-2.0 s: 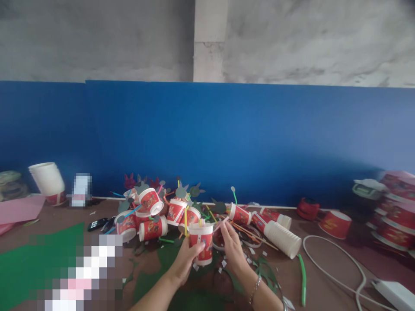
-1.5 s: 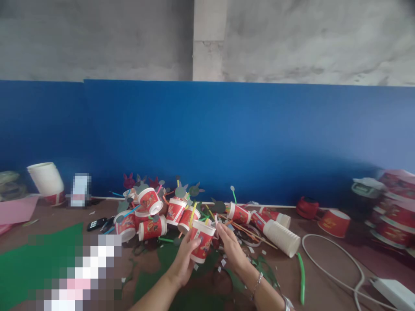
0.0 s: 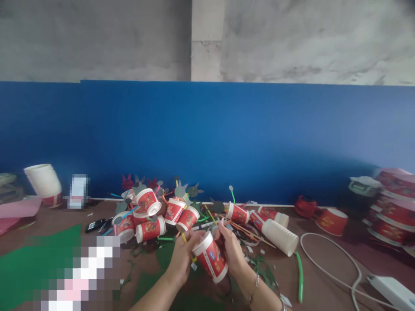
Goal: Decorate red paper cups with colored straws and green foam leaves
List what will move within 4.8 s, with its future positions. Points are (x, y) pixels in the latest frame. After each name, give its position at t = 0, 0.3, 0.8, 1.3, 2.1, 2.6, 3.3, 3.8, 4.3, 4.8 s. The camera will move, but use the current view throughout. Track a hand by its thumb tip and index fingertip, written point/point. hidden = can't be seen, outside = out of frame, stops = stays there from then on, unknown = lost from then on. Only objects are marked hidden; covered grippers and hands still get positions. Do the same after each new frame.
red paper cup: (211, 257) (208, 251) (203, 238) (201, 238) (206, 243) (207, 252) (196, 239) (201, 237) (201, 240) (200, 233)
yellow straw: (185, 241) (183, 241) (185, 239) (184, 238) (194, 232) (196, 232) (180, 226) (181, 231) (182, 235) (185, 223)
pale pink straw: (220, 225) (221, 226) (222, 225) (221, 225) (219, 225) (228, 239) (217, 223) (220, 223) (219, 227) (222, 222)
left hand: (202, 232)/(203, 238) (198, 231)/(200, 229) (199, 241)/(192, 218) (210, 245)/(204, 224) (217, 261)/(213, 238) (218, 267)/(215, 256) (209, 243)/(205, 230) (195, 233)/(194, 221) (192, 227)/(195, 228) (203, 238)/(198, 220)
right hand: (220, 221)/(219, 240) (218, 223)/(214, 235) (220, 221)/(217, 228) (218, 222)/(213, 228) (217, 222)/(210, 226) (209, 234)/(208, 243) (211, 231)/(205, 225) (201, 255)/(200, 233) (204, 257)/(199, 237) (198, 252)/(200, 233)

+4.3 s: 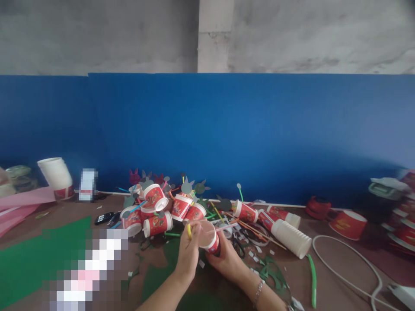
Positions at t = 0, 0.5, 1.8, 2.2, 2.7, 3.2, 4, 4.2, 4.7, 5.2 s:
yellow straw: (189, 232) (192, 220) (194, 216) (196, 216) (196, 217) (202, 221) (206, 219) (209, 222) (199, 219) (194, 219)
pale pink straw: (227, 225) (230, 221) (227, 225) (228, 225) (226, 224) (233, 238) (229, 227) (242, 237) (225, 235) (226, 225)
left hand: (200, 225)/(202, 226) (212, 236)/(205, 218) (212, 237)/(193, 214) (212, 241)/(197, 215) (214, 242)/(193, 213) (216, 247)/(193, 215) (225, 255)/(216, 228) (225, 259)/(218, 229) (221, 250)/(211, 224) (215, 241)/(204, 223)
right hand: (212, 255)/(207, 235) (206, 249)/(208, 231) (223, 226)/(220, 233) (222, 227)/(218, 233) (222, 226)/(217, 231) (217, 230)/(216, 232) (222, 228)/(223, 233) (220, 230)/(221, 236) (222, 225)/(219, 219) (233, 221)/(228, 222)

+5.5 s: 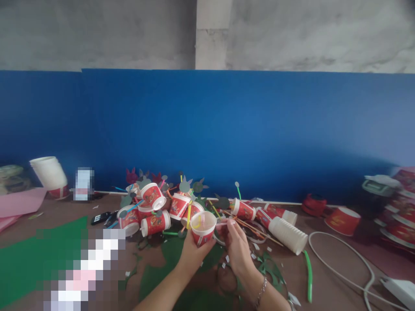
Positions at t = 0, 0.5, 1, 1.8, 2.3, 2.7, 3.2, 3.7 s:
red paper cup: (203, 229) (202, 229) (198, 228) (202, 229) (203, 230) (207, 236) (214, 239) (219, 248)
yellow straw: (189, 218) (187, 216) (182, 214) (186, 217) (189, 221) (204, 228) (201, 230) (204, 228)
pale pink straw: (223, 224) (224, 221) (220, 218) (227, 223) (227, 223) (225, 230) (219, 225) (214, 221)
left hand: (213, 239)/(205, 224) (213, 238)/(204, 225) (206, 231)/(201, 222) (212, 239)/(204, 228) (212, 241)/(204, 228) (218, 246)/(211, 224) (224, 250)/(219, 229) (207, 236)/(207, 232)
right hand: (227, 220)/(222, 223) (225, 220)/(220, 216) (223, 221)/(218, 228) (223, 222)/(221, 233) (225, 222)/(222, 238) (217, 231)/(214, 226) (223, 218)/(223, 224) (223, 217)/(222, 223)

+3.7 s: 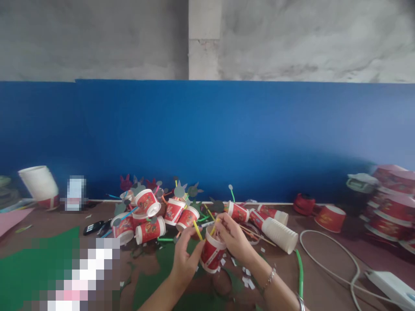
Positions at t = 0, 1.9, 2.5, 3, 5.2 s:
red paper cup: (213, 251) (209, 241) (218, 242) (221, 248) hidden
yellow straw: (198, 232) (200, 242) (207, 237) (208, 258) (211, 209)
pale pink straw: (207, 225) hidden (208, 223) hidden (213, 216)
left hand: (201, 240)/(201, 236) (216, 248)/(206, 225) (198, 238)/(206, 224) (209, 239)/(215, 240) (229, 282)/(243, 265)
right hand: (216, 221)/(215, 226) (217, 222)/(220, 221) (221, 217)/(223, 216) (212, 219)/(212, 217) (224, 200)/(226, 205)

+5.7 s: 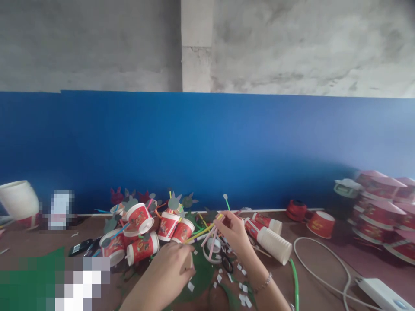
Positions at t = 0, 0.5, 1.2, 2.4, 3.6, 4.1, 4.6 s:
red paper cup: hidden (200, 269) (201, 282) (194, 272) (198, 278) (199, 275) (199, 279)
yellow straw: (204, 231) (207, 216) (203, 240) (177, 220) (184, 222) (188, 223) (189, 225)
pale pink straw: (208, 236) (206, 230) (206, 248) (181, 217) (188, 222) (192, 222) (193, 223)
black-handled scissors: (225, 258) (225, 258) (225, 258) (206, 242) (198, 246) (202, 242) (201, 243)
left hand: (190, 265)/(199, 250) (199, 240)/(188, 217) (208, 250)/(207, 237) (183, 224)/(187, 238) (192, 229)/(192, 223) (196, 230)/(196, 224) (197, 234)/(196, 230)
right hand: (214, 219)/(216, 221) (223, 214)/(225, 214) (207, 227)/(207, 229) (204, 238)/(199, 248) (187, 242)/(187, 246) (196, 232)/(194, 243) (196, 231)/(194, 243)

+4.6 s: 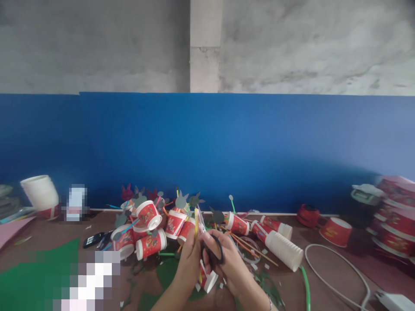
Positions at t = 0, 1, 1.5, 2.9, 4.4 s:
red paper cup: (207, 277) (205, 270) (203, 285) (193, 265) (204, 281)
yellow straw: (196, 224) (189, 243) (202, 227) (227, 250) (209, 230)
pale pink straw: (200, 222) (192, 224) (206, 225) (234, 244) (215, 231)
black-handled scissors: (209, 242) (216, 272) (219, 285) hidden (222, 284)
left hand: (205, 233)/(203, 229) (197, 223)/(197, 234) (208, 229)/(210, 239) (223, 252)/(223, 268) (216, 237)/(216, 251)

